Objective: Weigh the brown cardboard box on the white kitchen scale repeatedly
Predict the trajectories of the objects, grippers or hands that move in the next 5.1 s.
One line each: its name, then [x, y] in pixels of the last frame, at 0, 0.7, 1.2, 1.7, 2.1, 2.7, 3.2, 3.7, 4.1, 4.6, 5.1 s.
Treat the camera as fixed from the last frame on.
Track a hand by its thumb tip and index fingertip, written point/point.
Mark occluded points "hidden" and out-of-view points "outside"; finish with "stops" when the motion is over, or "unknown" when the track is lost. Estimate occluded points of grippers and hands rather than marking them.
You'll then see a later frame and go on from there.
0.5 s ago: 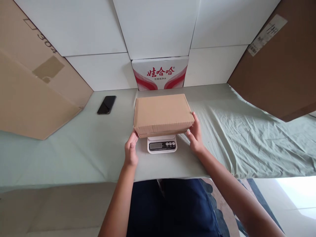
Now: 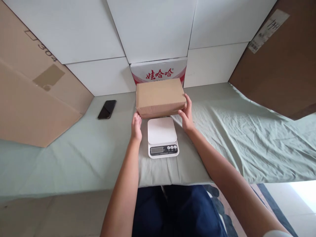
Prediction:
small brown cardboard box: [160, 98] [160, 103] [160, 103] [159, 102] [159, 102] [160, 102] [160, 97] [160, 117] stops
left hand: [134, 115]/[139, 106] [129, 115]/[129, 107] [134, 114]/[135, 106] [136, 114]/[137, 106] [137, 113]/[138, 107] [137, 113]/[141, 107] [140, 123]/[138, 108] [134, 145]/[135, 128] [135, 144]/[134, 128] [125, 144]/[120, 129] [125, 143]/[121, 129]
right hand: [180, 109]/[185, 91] [185, 107]/[193, 94] [182, 107]/[186, 96] [181, 108]/[183, 97] [182, 107]/[182, 97] [181, 108]/[181, 97] [184, 114]/[187, 95] [190, 133]/[190, 117] [191, 130]/[188, 119] [196, 129]/[196, 116] [200, 123]/[199, 116]

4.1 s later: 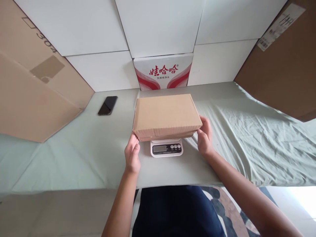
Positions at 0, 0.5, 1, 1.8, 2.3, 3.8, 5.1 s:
small brown cardboard box: [166, 117] [166, 117] [166, 117] [166, 117] [166, 117] [164, 99] [168, 114]
left hand: [138, 142]/[137, 126] [127, 142]/[122, 126] [128, 141]/[123, 126] [133, 140]/[130, 126] [138, 139]/[139, 127] [121, 107]/[126, 102] [135, 141]/[140, 125]
right hand: [198, 129]/[194, 118] [203, 128]/[203, 115] [208, 123]/[206, 114] [201, 124]/[197, 115] [201, 127]/[195, 110] [199, 99]/[201, 92] [194, 132]/[197, 114]

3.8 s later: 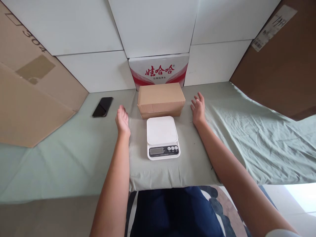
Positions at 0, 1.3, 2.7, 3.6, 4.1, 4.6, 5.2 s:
small brown cardboard box: [161, 100] [165, 115] [156, 97] [158, 100] [160, 99] [158, 97] [165, 119]
left hand: [116, 108]/[122, 103] [131, 144]/[136, 127] [138, 111]/[136, 107] [138, 110]/[140, 107] [139, 109]/[142, 106] [138, 109]/[141, 105] [133, 152]/[137, 135]
right hand: [196, 100]/[198, 92] [190, 134]/[194, 114] [177, 104]/[177, 96] [177, 103]/[175, 95] [176, 104]/[176, 95] [175, 105]/[176, 93] [187, 140]/[193, 116]

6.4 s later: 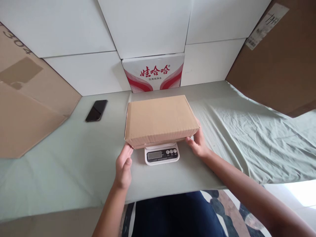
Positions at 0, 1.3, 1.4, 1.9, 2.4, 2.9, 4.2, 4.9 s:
small brown cardboard box: [160, 122] [161, 122] [162, 121] [158, 94] [157, 101] stops
left hand: [129, 156]/[133, 138] [129, 157]/[131, 137] [129, 157]/[132, 138] [134, 109]/[138, 103] [132, 112]/[133, 107] [137, 114]/[139, 109] stops
right hand: [186, 139]/[189, 116] [189, 139]/[195, 114] [186, 140]/[193, 115] [176, 104]/[181, 87] [178, 105]/[181, 95] [178, 106]/[176, 96] stops

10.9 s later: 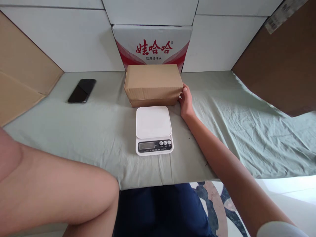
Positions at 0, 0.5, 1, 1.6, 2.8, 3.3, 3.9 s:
small brown cardboard box: [154, 85] [155, 83] [156, 83] [158, 109] [157, 108] [160, 85] [154, 85]
right hand: [185, 87]/[178, 82] [182, 90]/[176, 83] [183, 110]/[188, 88] [185, 128]/[192, 106] [197, 118]/[189, 109] [193, 105]/[197, 82] [176, 92]/[180, 79]

